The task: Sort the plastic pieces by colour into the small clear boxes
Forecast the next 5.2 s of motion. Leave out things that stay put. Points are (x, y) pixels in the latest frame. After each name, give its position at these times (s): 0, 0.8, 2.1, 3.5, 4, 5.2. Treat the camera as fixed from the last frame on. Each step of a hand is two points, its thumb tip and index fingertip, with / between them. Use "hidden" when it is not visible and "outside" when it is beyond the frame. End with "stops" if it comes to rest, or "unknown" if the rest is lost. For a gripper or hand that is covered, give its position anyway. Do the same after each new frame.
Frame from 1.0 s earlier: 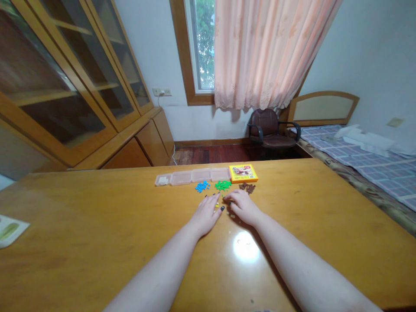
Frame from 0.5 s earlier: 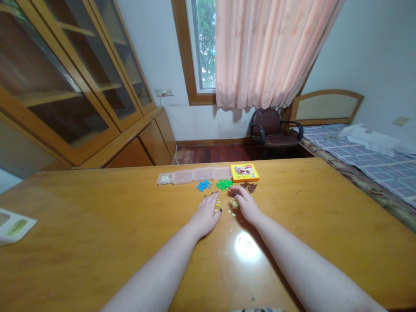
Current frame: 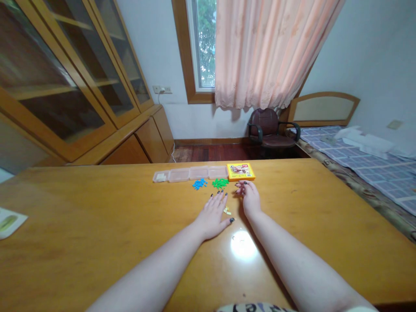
pile of cream plastic pieces: (227, 211) hidden (175, 188) stops
pile of bright yellow plastic pieces: (226, 210) hidden (169, 187) stops
left hand: (232, 219)/(227, 197) (245, 229)/(242, 208) (240, 231)/(239, 208) (163, 190)/(167, 187) (165, 196)/(170, 190) (162, 196)/(166, 187)
right hand: (244, 184)/(242, 182) (244, 183)/(241, 183) (246, 183)/(243, 188) (191, 209)/(198, 212) (182, 195)/(183, 194) (179, 198)/(183, 196)

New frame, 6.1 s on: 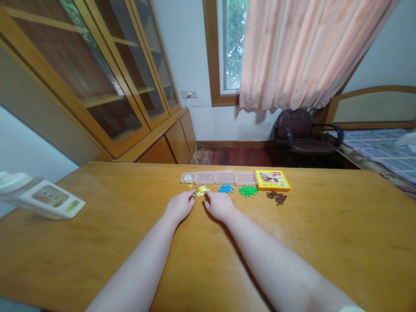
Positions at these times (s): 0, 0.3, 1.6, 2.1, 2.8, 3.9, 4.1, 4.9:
pile of bright yellow plastic pieces: (200, 190) (200, 190) (200, 190) (191, 187) stops

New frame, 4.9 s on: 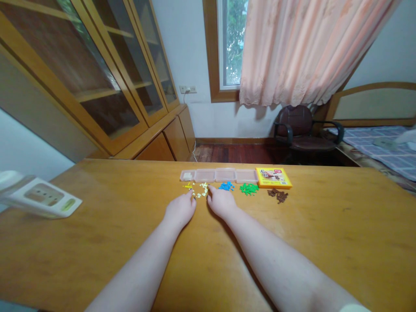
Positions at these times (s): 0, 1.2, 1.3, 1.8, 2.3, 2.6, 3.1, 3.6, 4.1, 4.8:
left hand: (193, 199)/(193, 193) (189, 199)/(189, 192) (189, 199)/(188, 196) (193, 200)/(194, 190) (199, 198)/(200, 188) stops
right hand: (210, 195)/(209, 189) (203, 204)/(203, 204) (203, 206)/(198, 202) (207, 196)/(205, 190) (205, 196)/(208, 186) (204, 196)/(208, 183) (205, 195)/(207, 187) (205, 194)/(208, 187) (205, 194)/(208, 189) (214, 190)/(212, 188)

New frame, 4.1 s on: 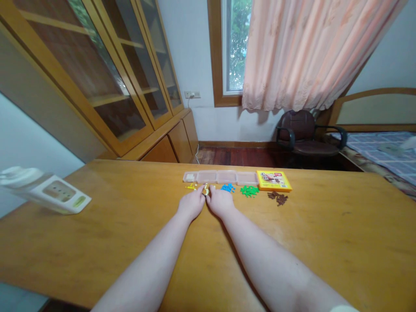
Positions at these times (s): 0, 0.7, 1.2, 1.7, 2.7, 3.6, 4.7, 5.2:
left hand: (202, 195)/(204, 186) (201, 197)/(205, 187) (207, 201)/(213, 194) (206, 203)/(213, 197) (209, 217)/(206, 203) (208, 215)/(202, 202) (207, 212)/(197, 200) (204, 206)/(195, 197)
right hand: (207, 195)/(210, 190) (215, 191)/(214, 189) (217, 193)/(216, 193) (218, 192)/(217, 194) (218, 191)/(214, 192) stops

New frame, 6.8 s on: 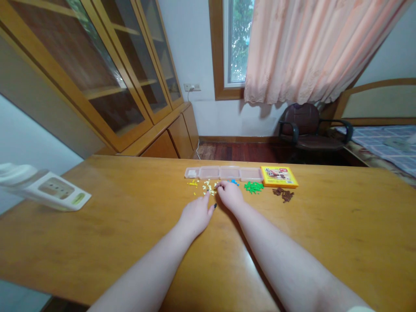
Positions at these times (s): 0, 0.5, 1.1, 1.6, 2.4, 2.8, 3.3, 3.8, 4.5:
left hand: (213, 206)/(209, 193) (203, 192)/(197, 181) (215, 210)/(207, 194) (216, 219)/(205, 199) (220, 218)/(210, 200) (204, 199)/(194, 186) (205, 199)/(196, 186) (209, 201)/(202, 185) (211, 204)/(205, 187)
right hand: (220, 188)/(216, 189) (220, 188)/(216, 189) (217, 184)/(219, 193) (217, 182)/(219, 192) (217, 183)/(219, 193) (217, 184)/(219, 193) (216, 184)/(218, 193) (234, 173)/(229, 183) (212, 192)/(214, 198)

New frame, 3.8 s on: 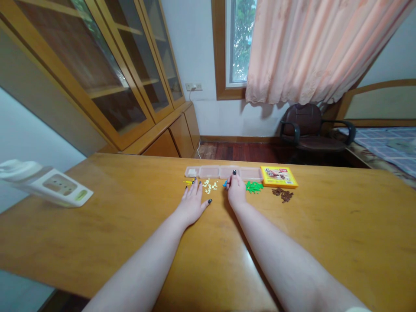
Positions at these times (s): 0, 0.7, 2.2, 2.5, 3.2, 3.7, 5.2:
smallest clear plastic box: (192, 172) (192, 172) (192, 172) (192, 172) (192, 170) (178, 171) (249, 204)
left hand: (209, 200)/(201, 184) (210, 203)/(205, 186) (205, 200)/(213, 191) (202, 194)/(208, 185) (187, 178)/(191, 169) (177, 178)/(177, 169) (247, 215)/(247, 194)
right hand: (233, 173)/(229, 183) (212, 191)/(214, 197) (211, 192)/(212, 196) (212, 190)/(213, 196) (241, 230)/(251, 243) (259, 207)/(265, 222) (253, 204)/(249, 197)

